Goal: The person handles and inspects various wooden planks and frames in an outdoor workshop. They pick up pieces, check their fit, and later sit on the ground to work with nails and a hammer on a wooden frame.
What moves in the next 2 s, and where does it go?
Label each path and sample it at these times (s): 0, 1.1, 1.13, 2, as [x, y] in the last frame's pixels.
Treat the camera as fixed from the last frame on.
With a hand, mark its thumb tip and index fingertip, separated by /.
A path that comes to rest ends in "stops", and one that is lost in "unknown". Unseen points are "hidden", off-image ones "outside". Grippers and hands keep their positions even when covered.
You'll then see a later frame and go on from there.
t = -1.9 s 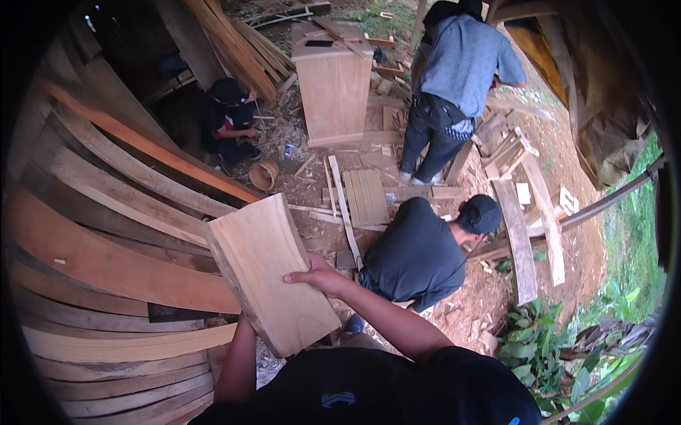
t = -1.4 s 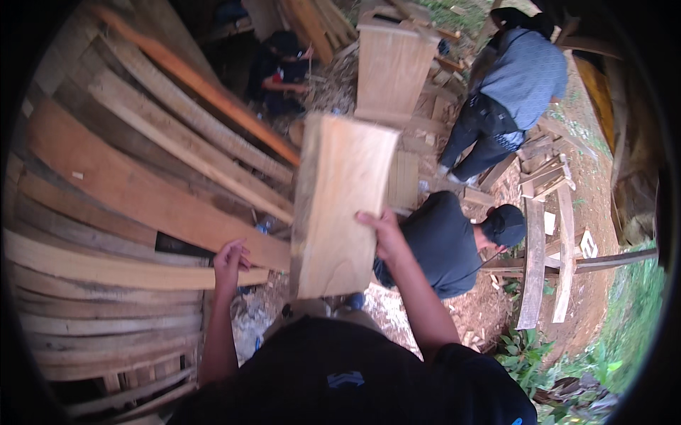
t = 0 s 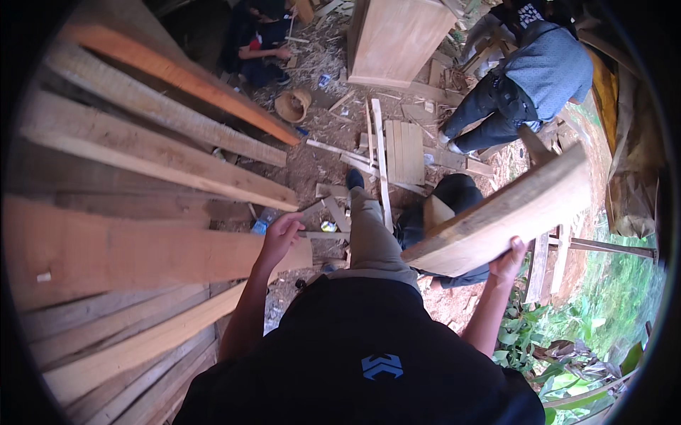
wooden board with two block legs: [500, 212] [427, 24] [425, 19] outside
left hand: [297, 225]/[301, 217] [415, 24]/[415, 28] [415, 20]/[416, 22] [305, 28]/[304, 31]
right hand: [514, 238]/[516, 216] [427, 27]/[431, 26] [427, 22]/[432, 21] outside

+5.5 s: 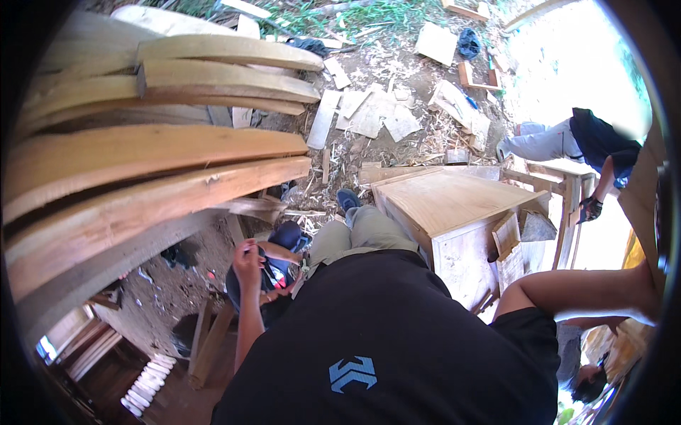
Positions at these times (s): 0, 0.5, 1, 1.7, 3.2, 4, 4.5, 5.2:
wooden board with two block legs: hidden hidden hidden [551, 57] [497, 22] [401, 41] [398, 82] [396, 106]
left hand: [253, 246]/[252, 241] [268, 165]/[269, 162] [300, 55]/[304, 53] [355, 1]/[359, 3] outside outside [395, 30]/[394, 34] [388, 30]/[387, 32]

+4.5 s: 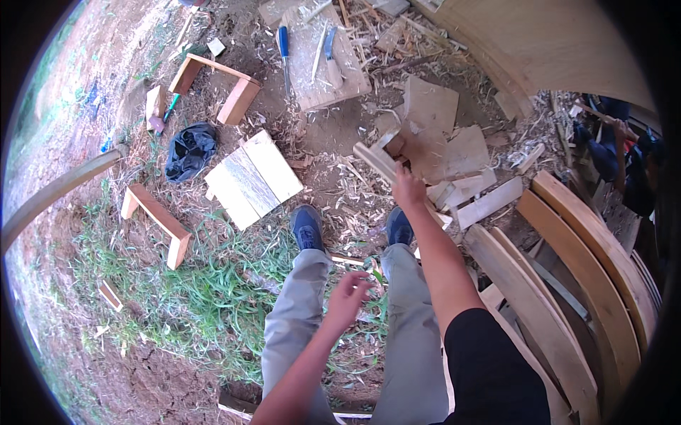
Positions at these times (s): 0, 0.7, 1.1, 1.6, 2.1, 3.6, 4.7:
wooden board with two block legs: [396, 173] [440, 144] [398, 150] [384, 150] stops
left hand: [363, 284]/[364, 275] [361, 283]/[361, 277] [359, 278]/[359, 271] [306, 321]/[308, 311] [252, 358]/[251, 347] [169, 370]/[166, 351] [230, 404]/[222, 385]
right hand: [394, 184]/[399, 164] [442, 161]/[448, 138] [399, 163]/[396, 145] [390, 296]/[395, 272] [362, 383]/[382, 354] [392, 373]/[399, 346] [388, 398]/[389, 366]

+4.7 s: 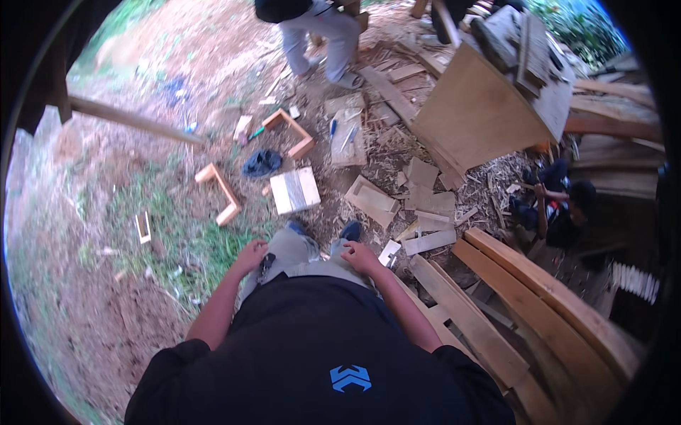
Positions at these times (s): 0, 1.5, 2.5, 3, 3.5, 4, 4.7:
left hand: [266, 250]/[264, 246] [256, 273]/[255, 268] [244, 274]/[246, 276] [253, 180]/[252, 178] [265, 191]/[264, 191] [264, 187]/[260, 190] [261, 192]/[258, 191]
right hand: [344, 255]/[347, 245] [348, 253]/[350, 246] [303, 283]/[310, 283] [273, 177]/[270, 178] [274, 165]/[272, 160] [270, 167]/[267, 167] [268, 167]/[267, 166]

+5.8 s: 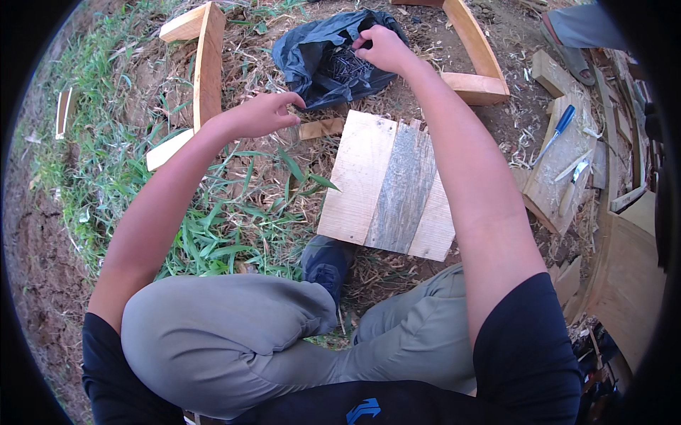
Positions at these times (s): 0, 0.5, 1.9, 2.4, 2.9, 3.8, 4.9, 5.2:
metal nail: hidden hidden [312, 92] [325, 118] [311, 73] [299, 61] hidden hidden
left hand: [297, 121]/[300, 108] [299, 121]/[302, 106] [312, 95]/[312, 92] [319, 122]/[314, 120] [304, 81]/[308, 78] [296, 69]/[293, 64] [320, 59]/[321, 58] [309, 57]/[309, 58]
right hand: [360, 52]/[357, 45] [362, 55]/[352, 53] [355, 71]/[351, 68] [359, 82]/[356, 80] [344, 59]/[342, 57] [338, 49]/[338, 45] [325, 68]/[319, 39] [322, 70]/[313, 40]

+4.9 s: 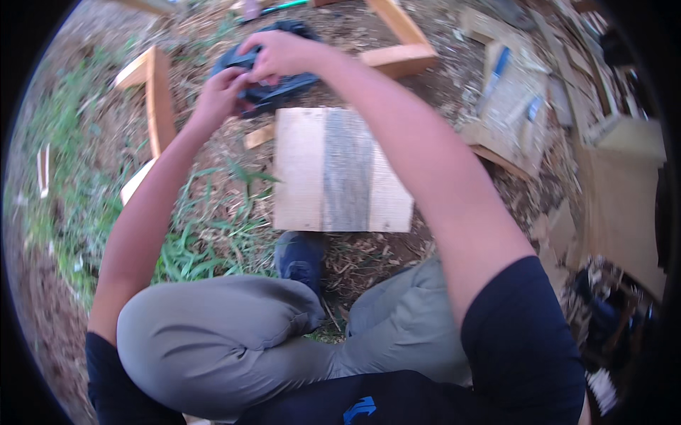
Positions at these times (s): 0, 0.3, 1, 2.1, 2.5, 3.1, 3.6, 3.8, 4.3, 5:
metal nail: hidden hidden [368, 51] hidden hidden [463, 239] [463, 239] [461, 239] [461, 237] [450, 235]
metal nail: hidden hidden hidden [500, 243] [478, 264] [488, 258] [488, 257] [487, 255] [486, 255] hidden
left hand: [247, 74]/[250, 73] [238, 75]/[241, 76] [368, 44]/[369, 49] [502, 243]/[492, 241] [472, 256]/[470, 252] [452, 233]/[450, 229] [450, 234]/[449, 229] [450, 233]/[448, 228] [449, 236]/[449, 228] [441, 232]/[441, 226]
right hand: [250, 80]/[242, 58] [248, 83]/[237, 59] [509, 140]/[506, 129] [501, 247]/[503, 238] [480, 270]/[484, 260] [492, 265]/[493, 262] [491, 262]/[495, 257] [489, 259]/[495, 254] [489, 259]/[493, 256] [496, 269]/[503, 257]

